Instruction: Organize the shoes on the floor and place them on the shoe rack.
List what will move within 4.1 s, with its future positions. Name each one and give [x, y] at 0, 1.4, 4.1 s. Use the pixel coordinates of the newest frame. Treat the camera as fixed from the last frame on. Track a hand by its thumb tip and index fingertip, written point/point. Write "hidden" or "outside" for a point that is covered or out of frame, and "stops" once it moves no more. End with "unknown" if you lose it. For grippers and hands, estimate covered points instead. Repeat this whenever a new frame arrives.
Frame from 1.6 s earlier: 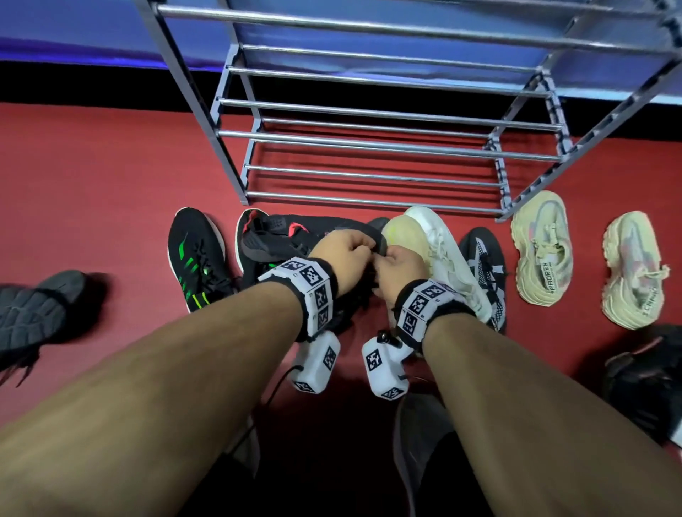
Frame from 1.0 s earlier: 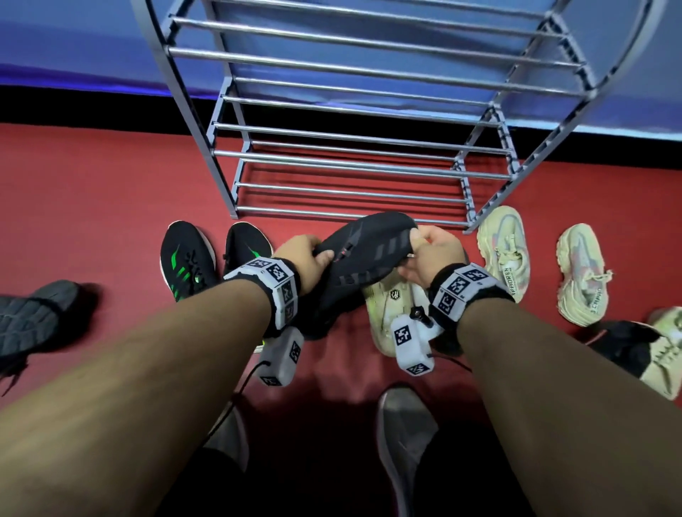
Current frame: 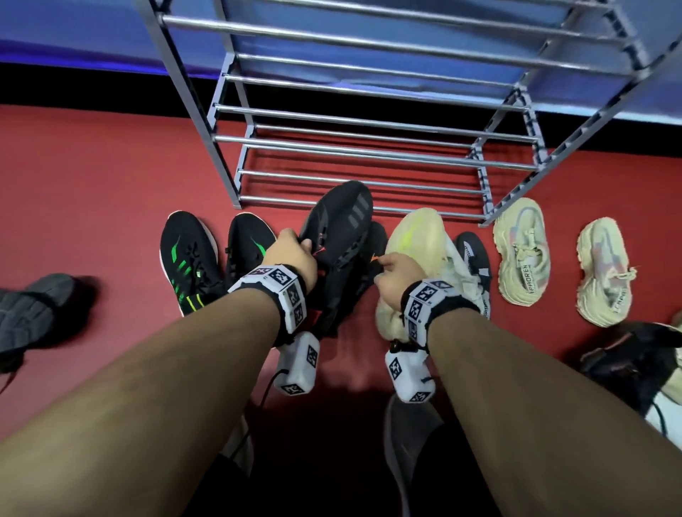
black sneaker with grey stripes and red tab: [334, 245] [623, 275] [534, 353]
black sneaker with grey stripes and red tab: [631, 365] [677, 390] [579, 379]
left hand: [305, 239]/[297, 248] [570, 252]/[549, 258] [503, 363]/[483, 349]
right hand: [379, 274]/[377, 259] [681, 330]/outside [612, 388]/[608, 380]

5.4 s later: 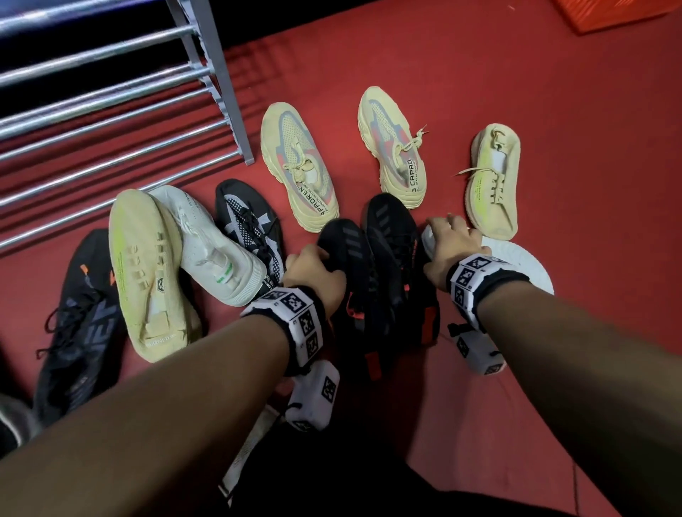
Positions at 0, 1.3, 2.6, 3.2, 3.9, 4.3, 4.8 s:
black sneaker with grey stripes and red tab: [352, 293] [343, 253] stops
white sneaker: [210, 247] [210, 247] [210, 247] [184, 251] [210, 277] [211, 277] [198, 278]
white sneaker: [501, 264] [379, 210] [201, 234] [277, 221] [251, 234] [266, 253] [255, 255]
left hand: [335, 271]/[327, 256] [293, 239]/[299, 241] [235, 267]/[225, 247] [225, 268]/[228, 262] [255, 293]/[239, 287] [242, 297]/[236, 290] [256, 313]/[259, 291]
right hand: [433, 270]/[430, 228] [369, 229]/[383, 193] [241, 291]/[281, 263] [282, 278]/[323, 226] [262, 293]/[287, 244] [288, 310]/[296, 291] [234, 264]/[283, 272]

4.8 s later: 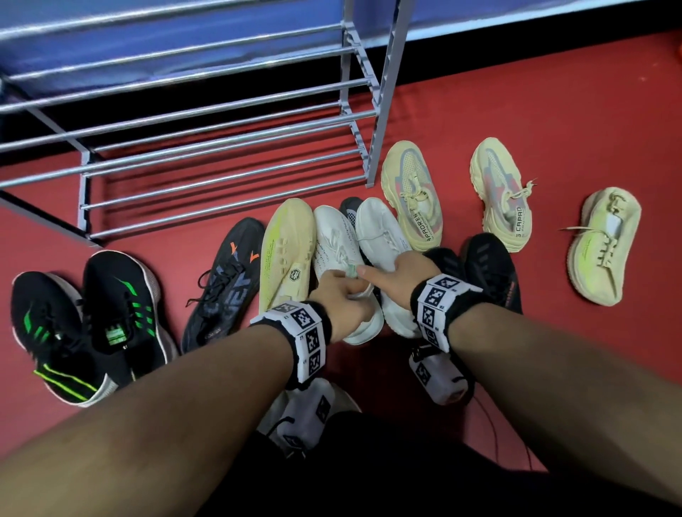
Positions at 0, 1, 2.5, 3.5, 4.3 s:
white sneaker: [345, 269] [482, 307] [628, 373] [581, 346] [581, 346]
white sneaker: [387, 261] [481, 277] [588, 453] stops
pale yellow knit sneaker: [604, 245] [604, 245] [604, 245] [628, 274] [582, 269]
left hand: [376, 309]/[371, 293] [437, 316]/[434, 291] [508, 325]/[518, 316] [479, 297]/[485, 289] [441, 282]/[446, 278]
right hand: [359, 265]/[398, 282] [492, 302]/[514, 316] [580, 355]/[591, 356] [552, 298]/[543, 280] [532, 266]/[515, 247]

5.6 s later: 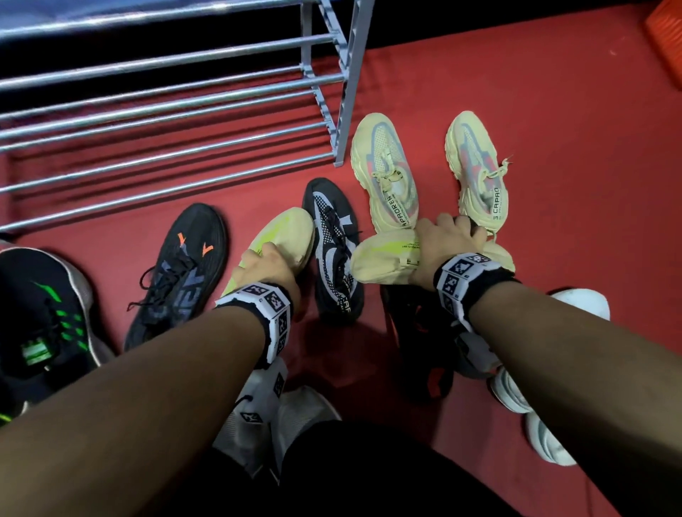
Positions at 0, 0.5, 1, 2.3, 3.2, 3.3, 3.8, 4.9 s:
pale yellow knit sneaker: [275, 254] [262, 249] [274, 259] [262, 270] [238, 272] [239, 272] [228, 264] [228, 264]
pale yellow knit sneaker: [426, 257] [380, 237] [336, 255] [312, 274] [290, 253] [290, 253] [280, 245] [280, 245]
black sneaker with orange marks: [179, 275] [179, 275] [179, 275] [179, 275] [179, 275] [179, 275] [162, 274] [114, 243]
black and white patterned sneaker: [334, 248] [334, 248] [334, 248] [334, 248] [334, 248] [334, 248] [340, 237] [324, 215]
left hand: [289, 292]/[268, 260] [272, 246]/[260, 242] [296, 294]/[267, 269] [267, 302]/[249, 282] [247, 307]/[214, 292] [250, 304]/[218, 293] [200, 310]/[180, 298] [128, 291]/[110, 269]
right hand: [411, 278]/[424, 241] [367, 221]/[400, 209] [343, 279]/[362, 257] [341, 284]/[338, 262] [323, 275]/[318, 261] [314, 281]/[312, 272] [350, 286]/[360, 255] [348, 208]/[334, 205]

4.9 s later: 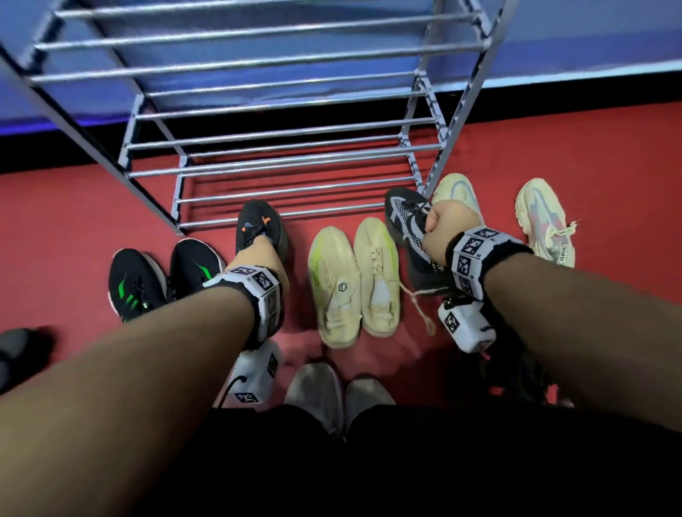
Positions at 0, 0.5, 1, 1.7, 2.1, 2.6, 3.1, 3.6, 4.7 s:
black sneaker with orange marks: [261, 243] [154, 204] [7, 276] [101, 327] [115, 330] stops
black and white patterned sneaker: [418, 240] [291, 209] [54, 270] [101, 289] [97, 290] [102, 291] [82, 300] [109, 306] [120, 296]
black and white patterned sneaker: hidden hidden outside outside outside outside outside [29, 258] [117, 317]
left hand: [278, 271]/[266, 256] [148, 235]/[141, 231] outside [66, 351]/[78, 334] [36, 385]/[20, 358] unknown
right hand: [438, 236]/[428, 233] [300, 179]/[284, 179] [54, 239]/[33, 243] [124, 304]/[111, 303] [102, 311]/[92, 308] [118, 314]/[104, 311] [107, 305]/[86, 308] [136, 279]/[131, 261] [128, 304]/[139, 304]

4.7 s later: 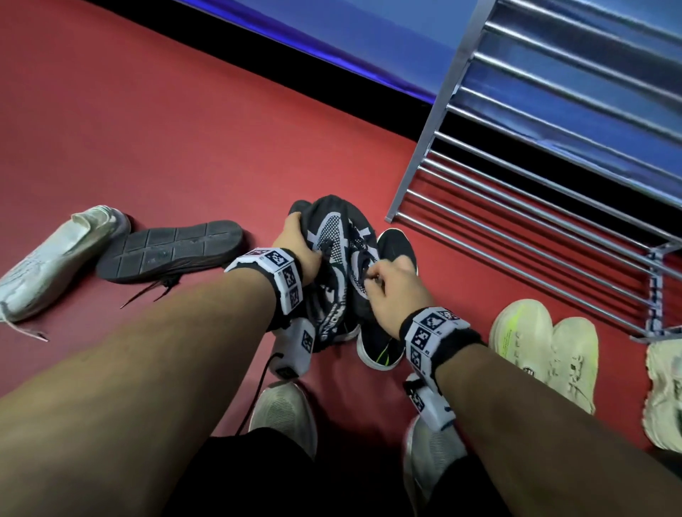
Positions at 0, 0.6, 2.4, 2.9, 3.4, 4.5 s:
black and white patterned sneaker: [364, 267] [363, 269] [459, 335] [520, 357] [523, 342] [528, 327]
black and white patterned sneaker: [329, 272] [331, 282] [420, 323] [450, 341] [464, 327] [477, 304]
left hand: [321, 247]/[303, 216] [317, 255]/[296, 232] [414, 298]/[405, 289] [448, 319]/[433, 314] [465, 323]/[458, 310] [398, 292]/[402, 293]
right hand: [367, 278]/[369, 281] [375, 297]/[376, 280] [460, 338]/[461, 355] [530, 374]/[518, 371] [526, 362]/[525, 363] [420, 317]/[418, 312]

